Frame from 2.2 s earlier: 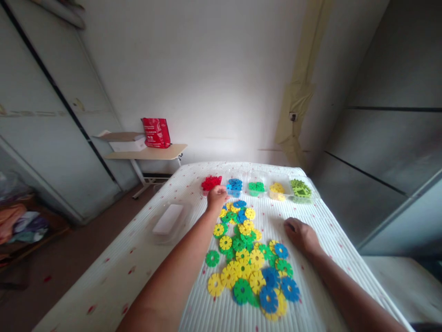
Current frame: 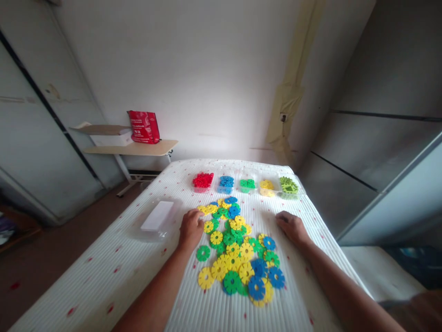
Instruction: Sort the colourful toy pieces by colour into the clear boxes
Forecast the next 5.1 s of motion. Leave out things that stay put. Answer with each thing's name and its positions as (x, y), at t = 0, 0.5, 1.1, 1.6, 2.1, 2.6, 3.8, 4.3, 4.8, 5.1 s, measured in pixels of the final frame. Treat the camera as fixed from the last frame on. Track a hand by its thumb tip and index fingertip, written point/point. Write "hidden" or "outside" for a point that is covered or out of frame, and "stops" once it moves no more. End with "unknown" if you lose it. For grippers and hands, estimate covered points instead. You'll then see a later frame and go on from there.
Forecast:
pile of colourful toy discs: (236, 251) (236, 251) (234, 245) (228, 236) (230, 237) (231, 238) (231, 233) stops
left hand: (199, 221)/(204, 216) (198, 221)/(204, 216) (280, 320)/(293, 298) (253, 232)/(257, 221) (242, 214)/(239, 203) (251, 264)/(255, 235) (203, 228)/(207, 221) (202, 229)/(207, 222) stops
right hand: (279, 221)/(276, 221) (276, 221)/(273, 222) (276, 220)/(273, 221) (276, 220)/(273, 222) (276, 220)/(273, 222) (276, 220)/(273, 222) (275, 220)/(273, 223) (275, 221)/(273, 223) (274, 218)/(271, 219) (263, 217)/(262, 215)

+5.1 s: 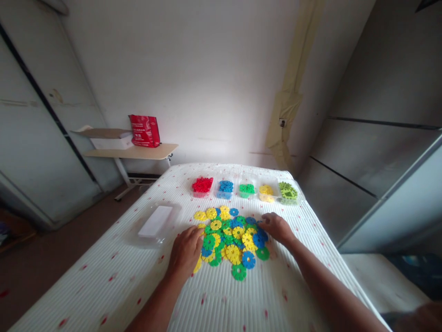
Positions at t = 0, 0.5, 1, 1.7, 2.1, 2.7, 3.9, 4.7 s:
blue toy disc: (260, 226) (261, 226) (264, 234) (256, 223) (225, 185) hidden hidden hidden
left hand: (199, 237)/(205, 231) (200, 237)/(204, 232) (200, 237)/(205, 231) (200, 237)/(205, 232) (199, 237)/(204, 231) (198, 237)/(204, 232) (206, 234)/(210, 223) (209, 237)/(214, 226)
right hand: (262, 224)/(262, 221) (263, 226)/(264, 225) (270, 238)/(264, 230) (258, 225)/(258, 219) (238, 188)/(240, 185) (271, 218)/(268, 219) stops

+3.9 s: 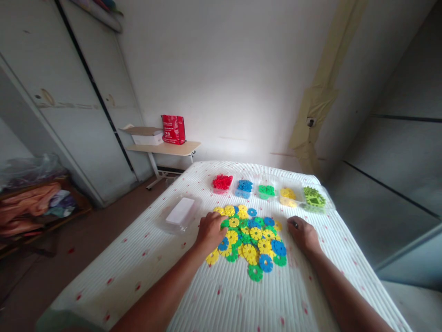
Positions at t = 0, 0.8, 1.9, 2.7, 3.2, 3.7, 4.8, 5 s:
green toy disc: (225, 224) (229, 227) (231, 226) (253, 204) (271, 189) hidden hidden hidden
left hand: (224, 229)/(228, 220) (227, 232)/(232, 223) (230, 232)/(234, 220) (252, 209)/(258, 197) (253, 200)/(258, 198) (216, 228)/(222, 226) stops
right hand: (290, 225)/(287, 226) (291, 225)/(287, 226) (290, 225)/(288, 226) (290, 225)/(287, 226) (290, 225)/(287, 226) (281, 221)/(278, 219) (284, 255)/(279, 244) (288, 255)/(283, 246)

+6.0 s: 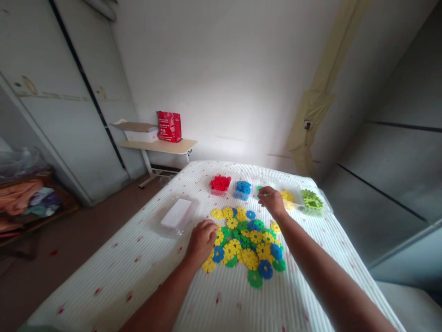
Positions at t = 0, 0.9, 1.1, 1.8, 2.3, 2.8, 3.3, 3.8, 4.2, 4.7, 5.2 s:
yellow toy disc: hidden (267, 237) (267, 237) (267, 237) (268, 237) (272, 239) (284, 224) (277, 225) (293, 193) (288, 195) hidden
left hand: (214, 230)/(219, 230) (213, 232)/(219, 231) (212, 232)/(219, 231) (224, 240)/(233, 235) (238, 232)/(244, 226) (211, 229)/(217, 227) (213, 230)/(218, 229) stops
right hand: (255, 193)/(257, 190) (290, 227)/(287, 226) (291, 227)/(286, 227) (282, 229)/(282, 229) (270, 244)/(264, 234) (272, 242)/(272, 236) (285, 224)/(283, 219) (279, 229)/(277, 226) (293, 196)/(296, 192) (281, 225)/(278, 226) (272, 236)/(268, 230)

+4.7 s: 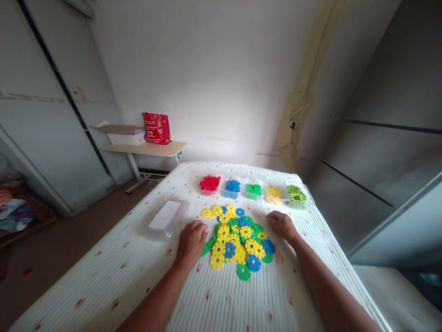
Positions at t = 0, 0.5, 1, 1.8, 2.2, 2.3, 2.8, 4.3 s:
green toy disc: (258, 228) (256, 227) (256, 222) (251, 218) (254, 191) (255, 184) (253, 190) hidden
left hand: (202, 230)/(207, 231) (202, 231)/(207, 231) (203, 230)/(207, 231) (203, 231)/(208, 232) (203, 231)/(207, 232) (203, 231)/(207, 232) (203, 232)/(207, 232) (196, 254)/(202, 246)
right hand: (268, 220)/(266, 221) (260, 231)/(257, 226) (258, 226)/(256, 220) (252, 223)/(248, 216) (254, 196)/(253, 189) (254, 189)/(254, 180) (275, 216)/(273, 219) (275, 220)/(274, 222)

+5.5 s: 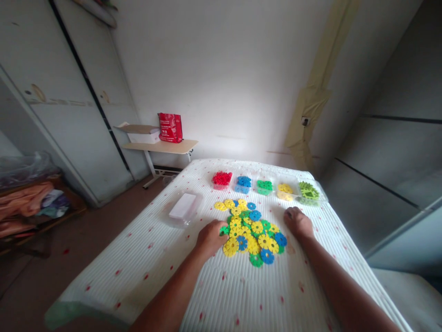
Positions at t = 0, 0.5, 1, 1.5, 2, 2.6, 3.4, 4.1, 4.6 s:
small bunch of green toy discs: (225, 230) (223, 227) (220, 220) (222, 222) (223, 221) (225, 221) (266, 182) stops
left hand: (223, 236)/(227, 228) (222, 232)/(222, 227) (218, 226)/(221, 217) (217, 227)/(223, 215) (218, 226)/(225, 220) (219, 226)/(226, 218) (264, 182)/(262, 175) (217, 219)/(221, 218) (217, 220)/(222, 218)
right hand: (286, 215)/(286, 217) (287, 215)/(286, 217) (287, 215)/(286, 217) (287, 215)/(286, 217) (287, 215)/(286, 217) (287, 215)/(286, 217) (288, 214)/(286, 217) (286, 219)/(286, 222) (285, 246)/(281, 237)

